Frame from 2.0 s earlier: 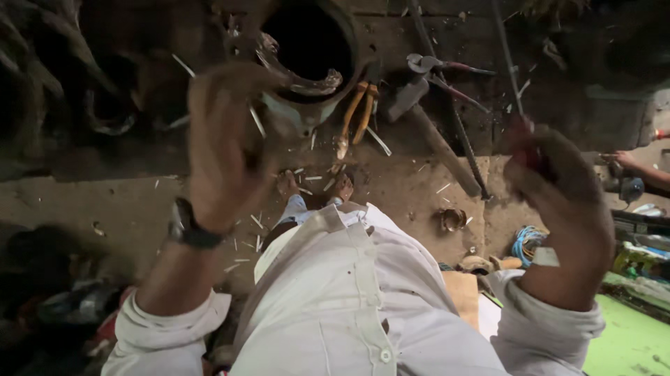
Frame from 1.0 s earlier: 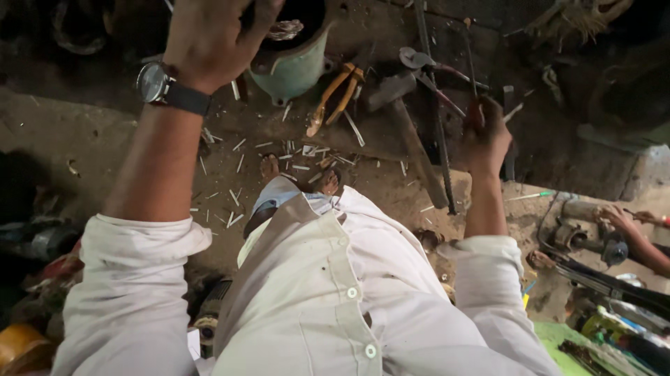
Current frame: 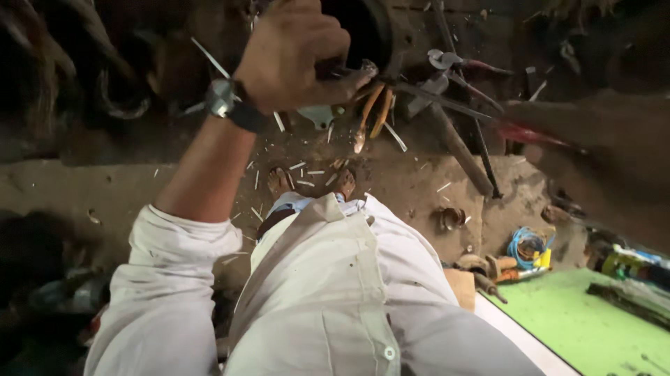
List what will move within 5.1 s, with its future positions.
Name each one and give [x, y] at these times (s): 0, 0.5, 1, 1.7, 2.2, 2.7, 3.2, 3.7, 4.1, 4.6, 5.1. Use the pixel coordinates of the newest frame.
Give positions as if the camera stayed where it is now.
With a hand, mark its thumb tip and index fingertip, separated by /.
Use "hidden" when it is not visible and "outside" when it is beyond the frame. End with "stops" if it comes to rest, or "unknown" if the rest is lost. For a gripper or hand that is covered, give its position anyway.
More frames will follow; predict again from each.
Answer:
red-handled screwdriver: [487, 122] [464, 143] [455, 144] [448, 125] [432, 145] [402, 129] [365, 110] [383, 63] [402, 15] [482, 125] [482, 98]
left hand: [358, 71]/[318, 61] [354, 78]/[327, 65] [348, 87]/[325, 67] [346, 83]/[323, 67] [337, 88]/[332, 60] [344, 98]/[326, 77] [341, 98]/[320, 12] [349, 71]/outside [366, 15]/outside [397, 42]/[339, 40] [375, 22]/[331, 43]
right hand: [528, 146]/[507, 109] [500, 184]/[487, 143] [490, 188]/[465, 139] [487, 161]/[466, 119] [446, 184]/[451, 165] [350, 145]/[361, 124] [374, 164]/[393, 124] [358, 70]/[377, 35] [439, 37]/[451, 39] [522, 133]/[517, 132] [486, 117]/[495, 103]

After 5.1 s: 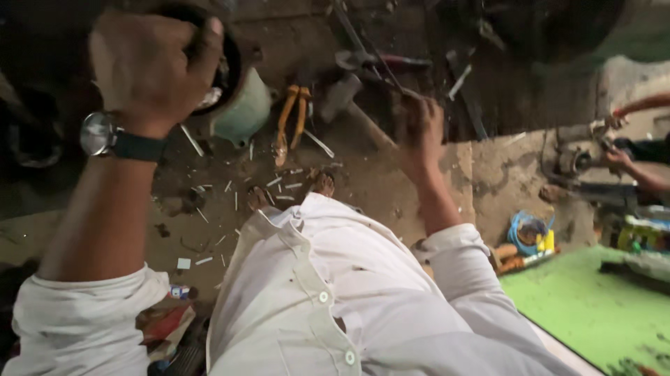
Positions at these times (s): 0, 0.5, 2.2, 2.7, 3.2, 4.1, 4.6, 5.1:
pale green motor housing: [218, 81] [209, 74] [220, 55] [233, 49] [215, 58] [172, 63] [178, 67] [169, 67]
left hand: [214, 35]/[178, 64] [187, 24]/[181, 43] outside/[71, 5] [137, 12]/outside outside/[169, 19] [130, 13]/[129, 64] [131, 67]/[131, 93] [93, 71]/[115, 85]
right hand: [402, 110]/[408, 94] outside outside outside [253, 14]/outside [143, 85]/[161, 70] [132, 87]/[137, 65] [115, 72]/[135, 68]

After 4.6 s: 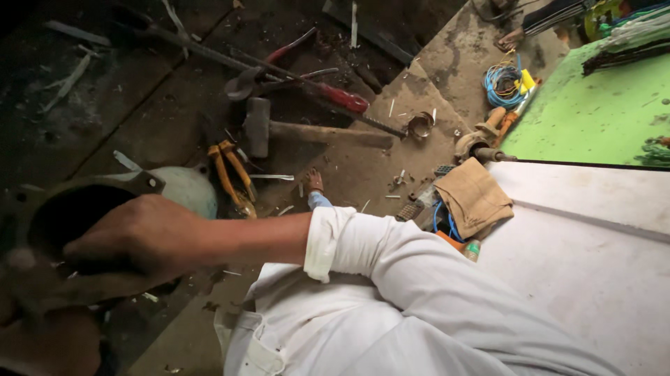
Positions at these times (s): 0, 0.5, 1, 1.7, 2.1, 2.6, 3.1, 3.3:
pale green motor housing: [110, 225] [101, 223] [96, 234] [120, 224] [114, 230] [143, 210] [141, 208] [133, 223]
left hand: [72, 259]/[92, 270] [44, 269]/[72, 260] [47, 263]/[46, 257] [33, 262]/[49, 261] [36, 262]/[62, 269] [50, 251]/[81, 261] [27, 253]/[66, 257] [45, 266]/[79, 261]
right hand: [89, 285]/[75, 262] [63, 291]/[76, 267] [27, 304]/[74, 284] [108, 292]/[122, 263] [125, 286]/[146, 250] [184, 169]/[190, 156] [169, 152]/[181, 139] [155, 170]/[153, 162]

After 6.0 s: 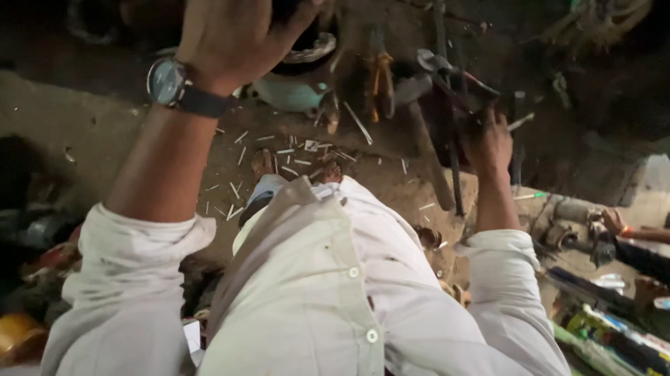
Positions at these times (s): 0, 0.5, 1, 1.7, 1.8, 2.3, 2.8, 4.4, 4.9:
red-handled screwdriver: [469, 110] [457, 118] [420, 117] [371, 58] [373, 59] [410, 91] [397, 115] hidden [479, 129]
pale green motor housing: hidden hidden [284, 29] [290, 27] [290, 27] [285, 21] [290, 16] [290, 40] [290, 49]
right hand: [462, 124]/[483, 108] [447, 139]/[461, 127] [459, 154]/[440, 123] [446, 123]/[402, 63] [441, 120]/[405, 64] [459, 138]/[424, 96] [417, 149]/[410, 121] [552, 37]/[549, 22] [440, 84]/[454, 77]

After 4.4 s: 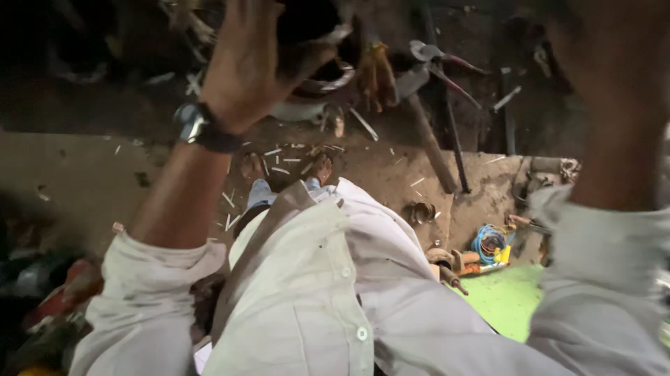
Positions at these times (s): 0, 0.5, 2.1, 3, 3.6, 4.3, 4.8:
orange-handled pliers: [377, 67] [377, 67] [365, 128] [364, 112] [373, 134] [354, 114] [359, 116]
pale green motor housing: [309, 57] [315, 69] stops
left hand: [323, 53]/outside [309, 69]/[276, 32] [323, 98]/[260, 38] [391, 155]/[387, 138] [439, 170]/[422, 121] [388, 176]/[388, 143] [447, 156]/[435, 110]
right hand: [554, 26]/[551, 12] [432, 71]/[445, 62] [398, 139]/[374, 116] [361, 144]/[333, 129] [414, 153]/[375, 121] [367, 142]/[344, 116] [410, 129]/[373, 107]

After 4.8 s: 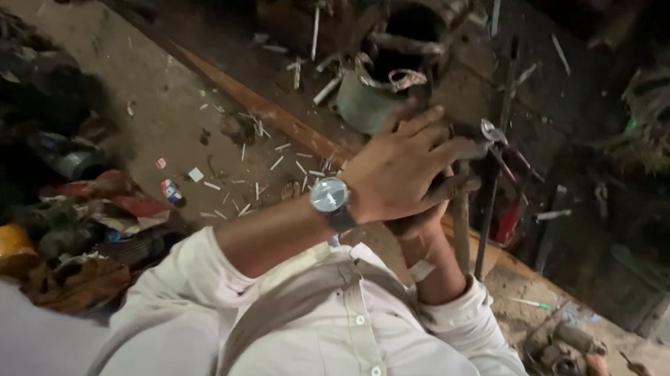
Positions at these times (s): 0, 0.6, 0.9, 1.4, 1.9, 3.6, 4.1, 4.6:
orange-handled pliers: [405, 133] [410, 134] [422, 140] [387, 137] [398, 146] [417, 185] [388, 192] [389, 192]
pale green motor housing: [389, 71] [389, 71] [389, 71] [389, 71] [389, 71] hidden [388, 91] [366, 65]
left hand: [468, 192]/[475, 147] [411, 152]/[418, 124] [435, 80]/[420, 60] [413, 101]/[387, 93] [425, 81]/[391, 92] unknown
right hand: [446, 165]/[423, 134] [422, 153]/[396, 137] [434, 154]/[399, 125] [374, 159]/[373, 150] [413, 162]/[378, 139] [404, 201]/[428, 204] [371, 204]/[387, 207] [372, 199]/[393, 200]

